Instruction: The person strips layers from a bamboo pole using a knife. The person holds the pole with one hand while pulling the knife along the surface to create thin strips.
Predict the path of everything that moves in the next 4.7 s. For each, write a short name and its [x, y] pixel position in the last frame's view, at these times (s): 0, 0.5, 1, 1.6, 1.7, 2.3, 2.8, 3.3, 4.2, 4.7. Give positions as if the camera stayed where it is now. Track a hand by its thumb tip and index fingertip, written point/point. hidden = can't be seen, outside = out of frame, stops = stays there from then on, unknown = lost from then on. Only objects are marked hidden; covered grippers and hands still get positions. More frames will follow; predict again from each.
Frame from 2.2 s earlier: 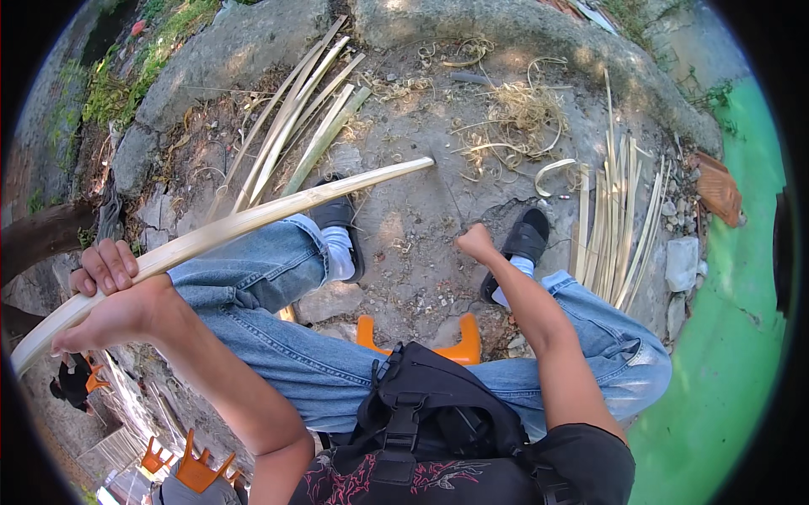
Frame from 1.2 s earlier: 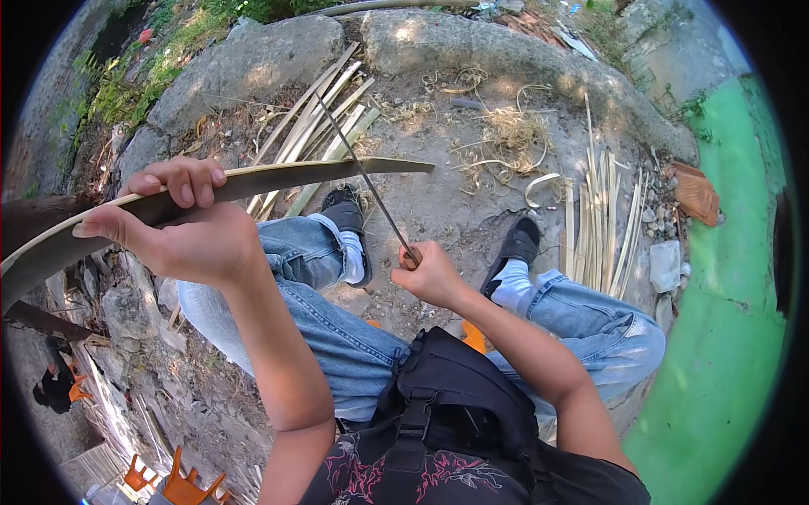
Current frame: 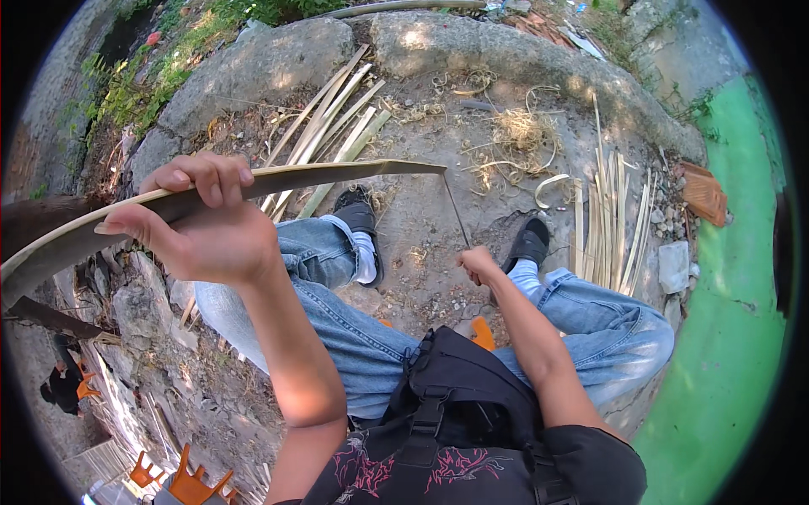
long bamboo slat: [253, 182] [185, 133] [187, 77] [278, 6] [307, 26] [417, 50] [607, 78] [655, 163] [338, 148] [254, 198]
long knife with wooden handle: [458, 215] [487, 193] [478, 166] [513, 122] [504, 126] [485, 106] [641, 87] [669, 188] [549, 163] [515, 214]
left hand: [106, 248]/[182, 172] [141, 139]/[180, 98] [271, 95]/[213, 49] [353, 72]/[333, 20] [339, 67]/[345, 26] [427, 75]/[449, 40] [509, 173]/[498, 190] [507, 201]/[486, 174] [382, 108]/[368, 88] [114, 224]/[156, 216]
right hand: [457, 256]/[465, 262] [509, 249]/[534, 260] [497, 231]/[519, 248] [491, 223]/[506, 208] [486, 223]/[508, 217] [453, 221]/[474, 216] [548, 157]/[561, 162] [629, 152]/[624, 151] [514, 161]/[505, 168] [488, 223]/[493, 240]

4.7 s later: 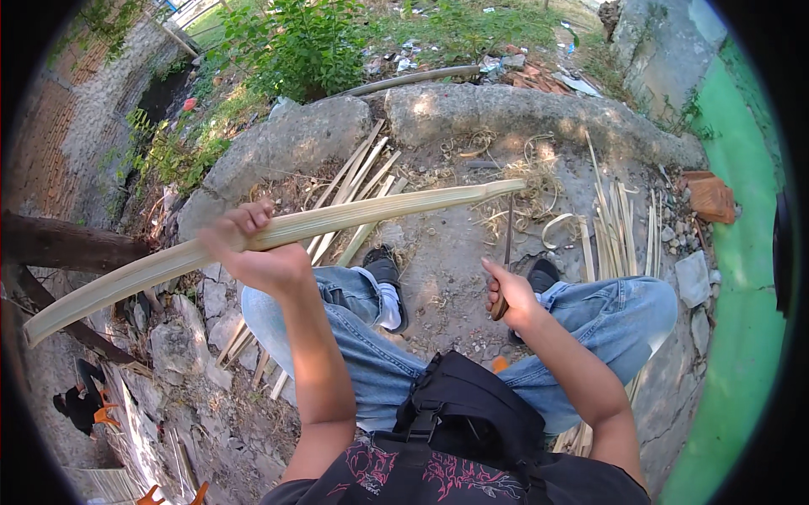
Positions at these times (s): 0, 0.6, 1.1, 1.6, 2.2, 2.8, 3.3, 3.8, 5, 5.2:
long bamboo slat: [297, 226] [247, 230] [320, 232] [329, 229] [343, 227] [331, 228] [332, 227] [328, 227] [345, 216] [342, 218]
long knife with wooden handle: [508, 246] [490, 281] [439, 264] [429, 264] [443, 258] [439, 261] [424, 262] [453, 263] [413, 243] [448, 259]
left hand: [197, 230]/[230, 229] [246, 196]/[273, 225] [250, 195]/[278, 226] [265, 187]/[276, 220] [268, 182]/[284, 215] [251, 188]/[268, 217] [208, 240]/[265, 210] [211, 227]/[263, 210] [237, 186]/[276, 188] [233, 189]/[273, 188]
right hand: [486, 257]/[493, 272] [472, 277]/[484, 295] [461, 285]/[465, 320] [446, 286]/[457, 318] [454, 282]/[459, 317] [449, 283]/[457, 317] [443, 290]/[451, 322] [463, 287]/[469, 319] [448, 281]/[450, 318] [456, 283]/[459, 316]

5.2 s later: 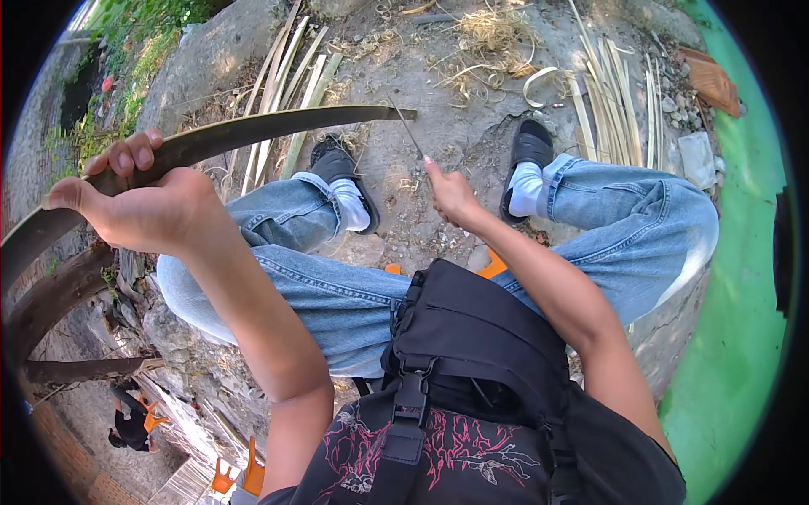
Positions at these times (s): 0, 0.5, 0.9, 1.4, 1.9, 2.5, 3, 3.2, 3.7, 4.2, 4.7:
long bamboo slat: [209, 139] [183, 126] [197, 123] [212, 131] [191, 138] [238, 152] [340, 57] [449, 57] [511, 86] [485, 57] [354, 14]
long knife with wooden handle: [410, 133] [406, 131] [393, 126] [381, 126] [409, 128] [401, 89] [445, 21] [520, 13] [589, 25] [564, 27] [513, 1]
left hand: [47, 211]/[100, 160] [58, 222]/[101, 133] [56, 219]/[113, 140] [57, 247]/[118, 163] [56, 237]/[104, 163] [61, 154]/[84, 127] [231, 14]/[235, 13] [470, 136]/[410, 83] [500, 194]/[490, 146] [439, 155]/[438, 114] [222, 112]/[301, 77]
right hand: [426, 162]/[438, 202] [427, 155]/[435, 197] [414, 165]/[429, 205] [420, 158]/[427, 202] [428, 152]/[438, 192] [421, 176]/[426, 167] [434, 146]/[463, 130] [461, 86]/[489, 89] [514, 47]/[538, 57] [494, 48]/[514, 50] [467, 61]/[479, 74]

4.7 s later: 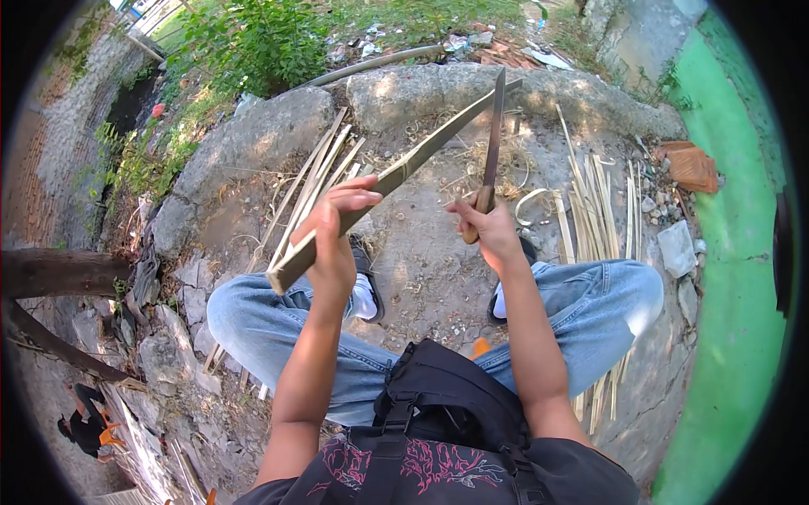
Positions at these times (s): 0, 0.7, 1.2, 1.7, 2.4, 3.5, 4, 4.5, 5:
long bamboo slat: [398, 172] [340, 225] [342, 224] [355, 223] [351, 236] [337, 219] [317, 212] [310, 214] [302, 213]
long knife with wooden handle: [493, 149] [360, 222] [363, 212] [374, 208] [351, 231] [418, 172] [367, 213] [439, 169] [407, 182]
left hand: [327, 206]/[367, 199] [188, 317]/[256, 327] [196, 305]/[262, 329] [197, 301]/[261, 325] [199, 314]/[264, 338] [172, 280]/[228, 309] [159, 259]/[206, 293] [157, 258]/[199, 292] [155, 250]/[192, 288]
right hand: [459, 194]/[467, 203] [433, 288]/[453, 316] [423, 289]/[448, 313] [424, 274]/[450, 300] [424, 277]/[450, 305] [445, 225]/[464, 256] [430, 242]/[451, 263] [453, 213]/[468, 241] [434, 225]/[451, 255]

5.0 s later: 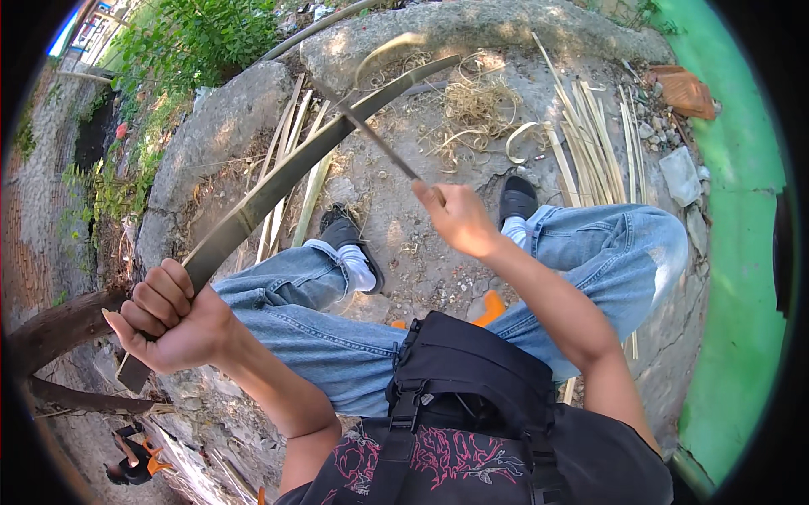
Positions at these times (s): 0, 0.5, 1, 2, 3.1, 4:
long bamboo slat: [253, 210] [255, 213] [242, 210] [254, 238] [257, 233] [279, 231]
long knife with wooden handle: [377, 139] [397, 123] [410, 114] [374, 137] [373, 139] [326, 203]
left hand: [109, 307]/[157, 332] [109, 311]/[159, 335] [100, 384]/[145, 342] [130, 433]/[150, 365] [127, 431]/[152, 359] [145, 433]/[179, 357]
right hand: [418, 184]/[444, 214] [427, 174]/[451, 210] [440, 159]/[458, 200] [413, 207]/[437, 229] [412, 197]/[434, 220] [400, 256]/[436, 266]

